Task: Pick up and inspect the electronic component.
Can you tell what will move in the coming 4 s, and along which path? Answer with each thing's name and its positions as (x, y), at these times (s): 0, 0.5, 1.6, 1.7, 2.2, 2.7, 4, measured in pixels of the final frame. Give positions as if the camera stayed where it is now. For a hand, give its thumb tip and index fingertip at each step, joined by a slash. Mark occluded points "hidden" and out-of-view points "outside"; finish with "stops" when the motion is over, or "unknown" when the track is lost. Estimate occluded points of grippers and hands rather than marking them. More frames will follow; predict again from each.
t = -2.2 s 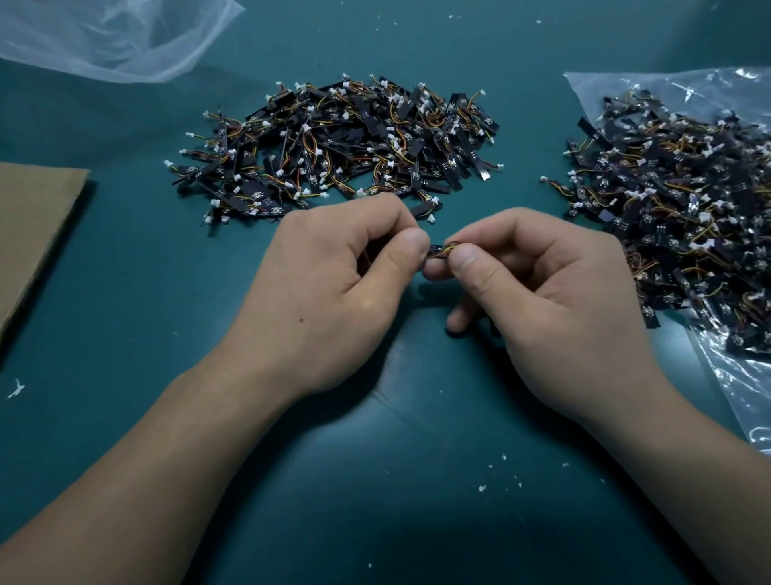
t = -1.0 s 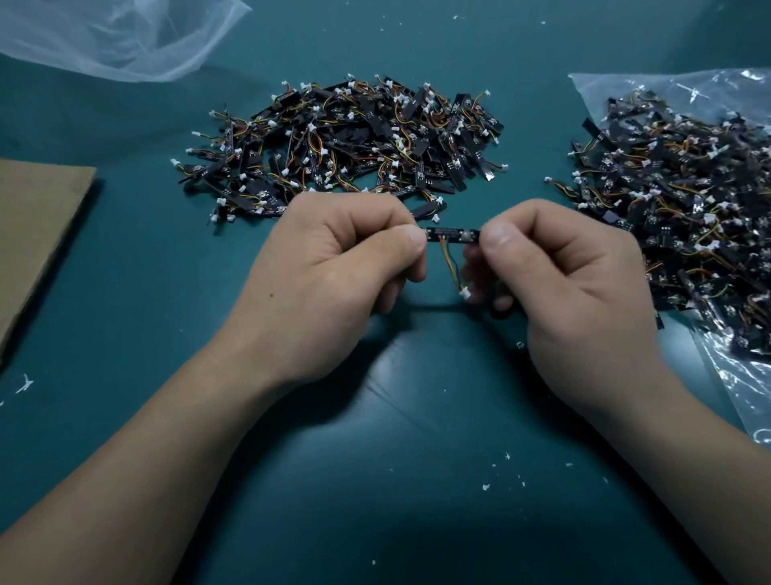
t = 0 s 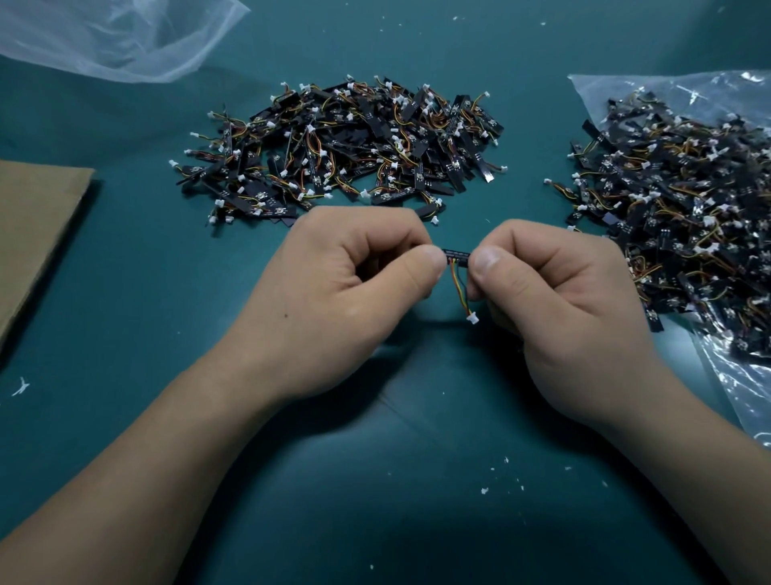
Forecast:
small black circuit strip with wire: (455, 257) (454, 267) (455, 283) (454, 284) (450, 294) (452, 291) hidden
left hand: (439, 252)/(421, 299) (442, 262)/(400, 308) (442, 272)/(391, 316) (439, 271)/(389, 315) (437, 284)/(379, 323) (431, 282)/(383, 322) (387, 239)/(416, 224)
right hand: (479, 251)/(478, 305) (478, 257)/(471, 303) (480, 264)/(477, 319) (481, 266)/(476, 319) (475, 277)/(483, 326) (471, 283)/(494, 333) (481, 241)/(486, 192)

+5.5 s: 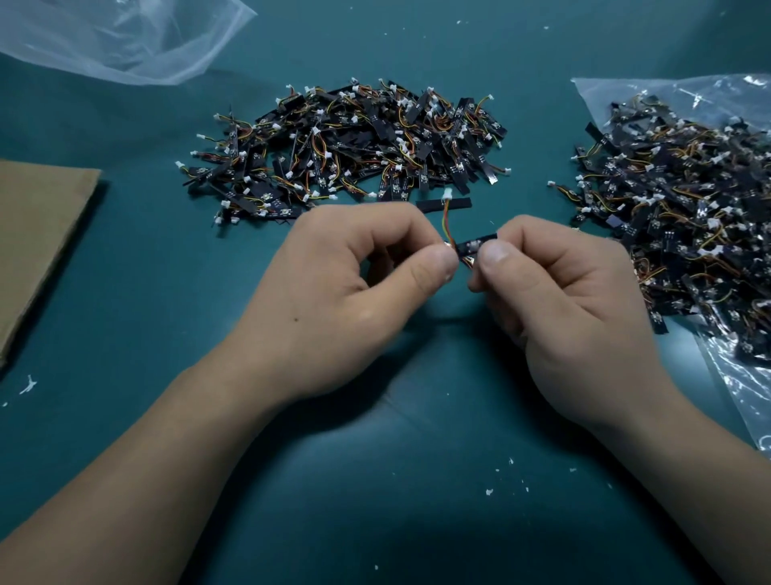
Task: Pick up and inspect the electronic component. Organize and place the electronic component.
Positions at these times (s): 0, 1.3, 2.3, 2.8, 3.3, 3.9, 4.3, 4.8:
small black circuit strip with wire: (460, 248) (458, 270) (465, 279) (467, 288) (467, 286) (462, 277) stops
left hand: (448, 255)/(440, 282) (439, 267)/(438, 308) (432, 273)/(426, 308) (436, 282)/(427, 318) (435, 280)/(428, 313) (435, 272)/(435, 304) (434, 274)/(429, 308) (435, 274)/(426, 312)
right hand: (490, 241)/(480, 293) (481, 265)/(464, 308) (483, 288)/(456, 308) (487, 299)/(454, 314) (482, 299)/(457, 317) (479, 275)/(452, 302) (477, 273)/(454, 303) (477, 276)/(456, 306)

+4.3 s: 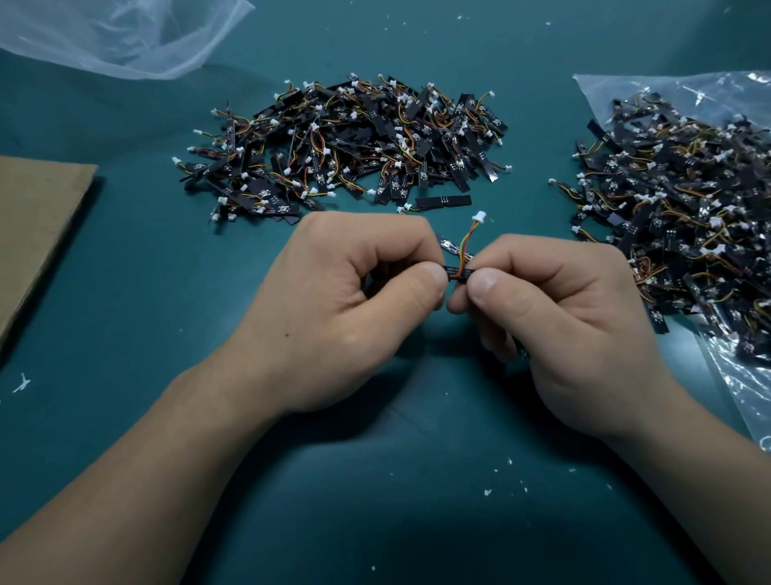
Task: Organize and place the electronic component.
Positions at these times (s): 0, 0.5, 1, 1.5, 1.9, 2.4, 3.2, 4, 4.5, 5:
small black circuit strip with wire: (459, 274) (457, 275) (462, 282) (454, 282) (456, 288) (466, 296) (553, 165) hidden hidden hidden
left hand: (433, 273)/(427, 307) (433, 272)/(424, 311) (437, 280)/(421, 316) (432, 278)/(412, 317) (424, 282)/(410, 318) (442, 282)/(422, 312) (412, 201)/(435, 158) (457, 243)/(451, 246) (431, 244)/(442, 239) (439, 266)/(450, 267)
right hand: (476, 272)/(453, 302) (476, 274)/(455, 305) (480, 279)/(467, 321) (477, 277)/(469, 324) (479, 285)/(473, 332) (478, 306)/(466, 335) (535, 227)/(504, 279) (484, 244)/(491, 255) (478, 250)/(481, 263) (472, 258)/(471, 285)

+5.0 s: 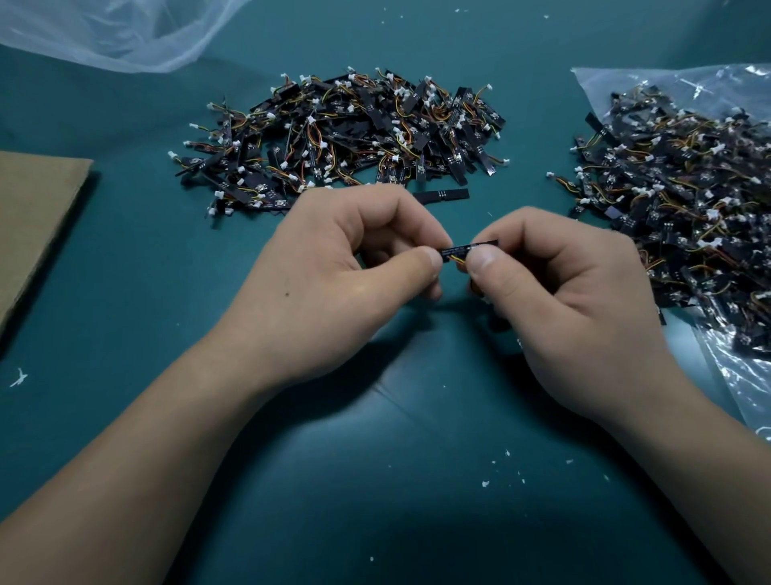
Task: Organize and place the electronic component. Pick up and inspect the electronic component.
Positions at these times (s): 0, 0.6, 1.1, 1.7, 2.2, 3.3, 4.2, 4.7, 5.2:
small black circuit strip with wire: (455, 251) (460, 270) (458, 278) (458, 266) (461, 263) (459, 256) hidden hidden hidden
small black circuit strip with wire: hidden hidden hidden hidden hidden hidden (435, 255) (466, 259) (463, 233)
left hand: (436, 259)/(448, 259) (441, 275)/(451, 275) (440, 280)/(450, 282) (438, 264)/(454, 288) (442, 262)/(451, 288) (441, 246)/(447, 280) (430, 242)/(419, 254) (454, 255)/(452, 258) (451, 248)/(454, 233)
right hand: (470, 250)/(469, 278) (478, 265)/(482, 302) (477, 272)/(478, 309) (477, 262)/(465, 297) (475, 252)/(466, 295) (470, 257)/(462, 295) (472, 250)/(458, 217) (476, 241)/(466, 252) (484, 230)/(471, 241)

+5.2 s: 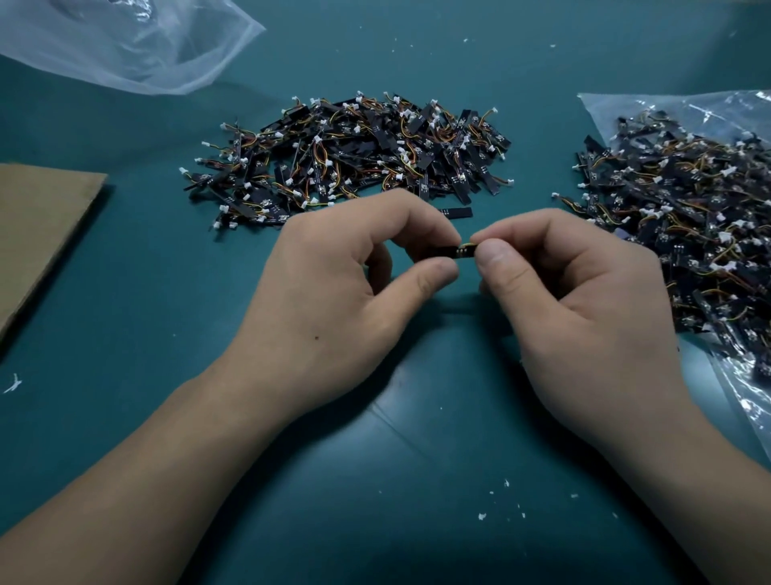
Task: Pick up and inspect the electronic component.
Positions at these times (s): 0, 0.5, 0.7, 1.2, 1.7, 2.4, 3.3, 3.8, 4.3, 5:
small black circuit strip with wire: (460, 251) (460, 248) (460, 250) (454, 265) (453, 277) (450, 275) hidden hidden hidden hidden
small black circuit strip with wire: (447, 213) (447, 213) (447, 213) (447, 213) (447, 213) (447, 213) (452, 227) (441, 268) (446, 284) (457, 277)
left hand: (450, 266)/(452, 251) (440, 236)/(441, 259) (441, 252)/(448, 266) (435, 264)/(433, 284) (436, 280)/(431, 301) (436, 273)/(434, 296) (442, 293)/(442, 249) (417, 247)/(437, 233) (429, 261)/(450, 265) (447, 253)/(437, 293)
right hand: (483, 248)/(470, 259) (465, 256)/(463, 281) (477, 257)/(474, 285) (471, 266)/(469, 294) (467, 279)/(480, 314) (464, 280)/(485, 317) (512, 240)/(485, 269) (458, 275)/(451, 283) (472, 274)/(467, 304) (476, 268)/(470, 297)

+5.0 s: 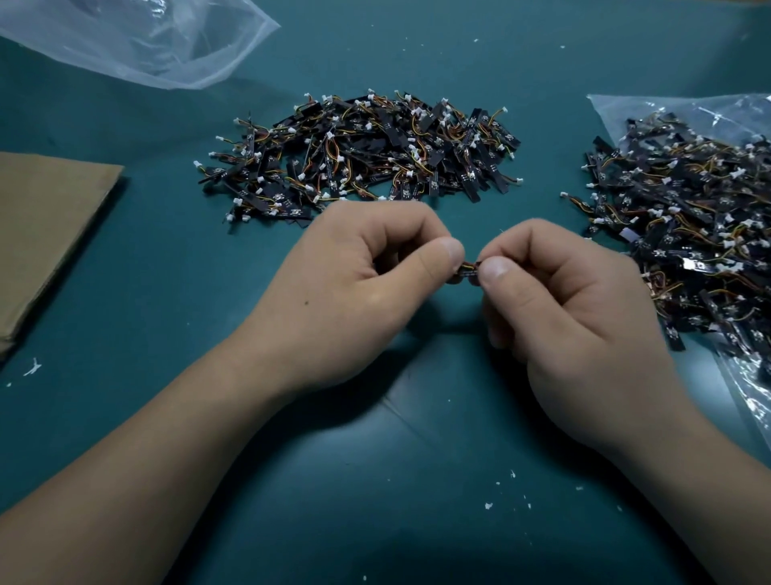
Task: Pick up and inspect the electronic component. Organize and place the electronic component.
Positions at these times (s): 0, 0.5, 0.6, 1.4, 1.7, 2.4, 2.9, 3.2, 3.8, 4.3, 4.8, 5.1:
small black circuit strip with wire: (467, 270) (465, 276) (465, 277) (470, 276) (473, 275) (473, 285) (475, 301) (476, 302) (469, 296) (681, 153) hidden hidden
small black circuit strip with wire: hidden hidden hidden hidden hidden hidden hidden hidden hidden hidden (408, 210) (498, 244)
left hand: (459, 246)/(448, 286) (446, 275)/(435, 302) (440, 273)/(431, 302) (448, 274)/(434, 320) (451, 273)/(436, 320) (445, 295)/(431, 330) (438, 303)/(414, 334) (440, 305)/(416, 335) (426, 297)/(407, 330) (370, 238)/(343, 188) (361, 210)/(389, 191) (430, 235)/(461, 215)
right hand: (487, 261)/(480, 290) (489, 272)/(472, 297) (488, 276)/(472, 296) (493, 272)/(483, 290) (493, 284)/(482, 298) (502, 299)/(493, 309) (488, 311)/(496, 325) (490, 310)/(499, 328) (480, 305)/(493, 331) (535, 226)/(504, 212) (493, 261)/(469, 263) (483, 260)/(481, 209)

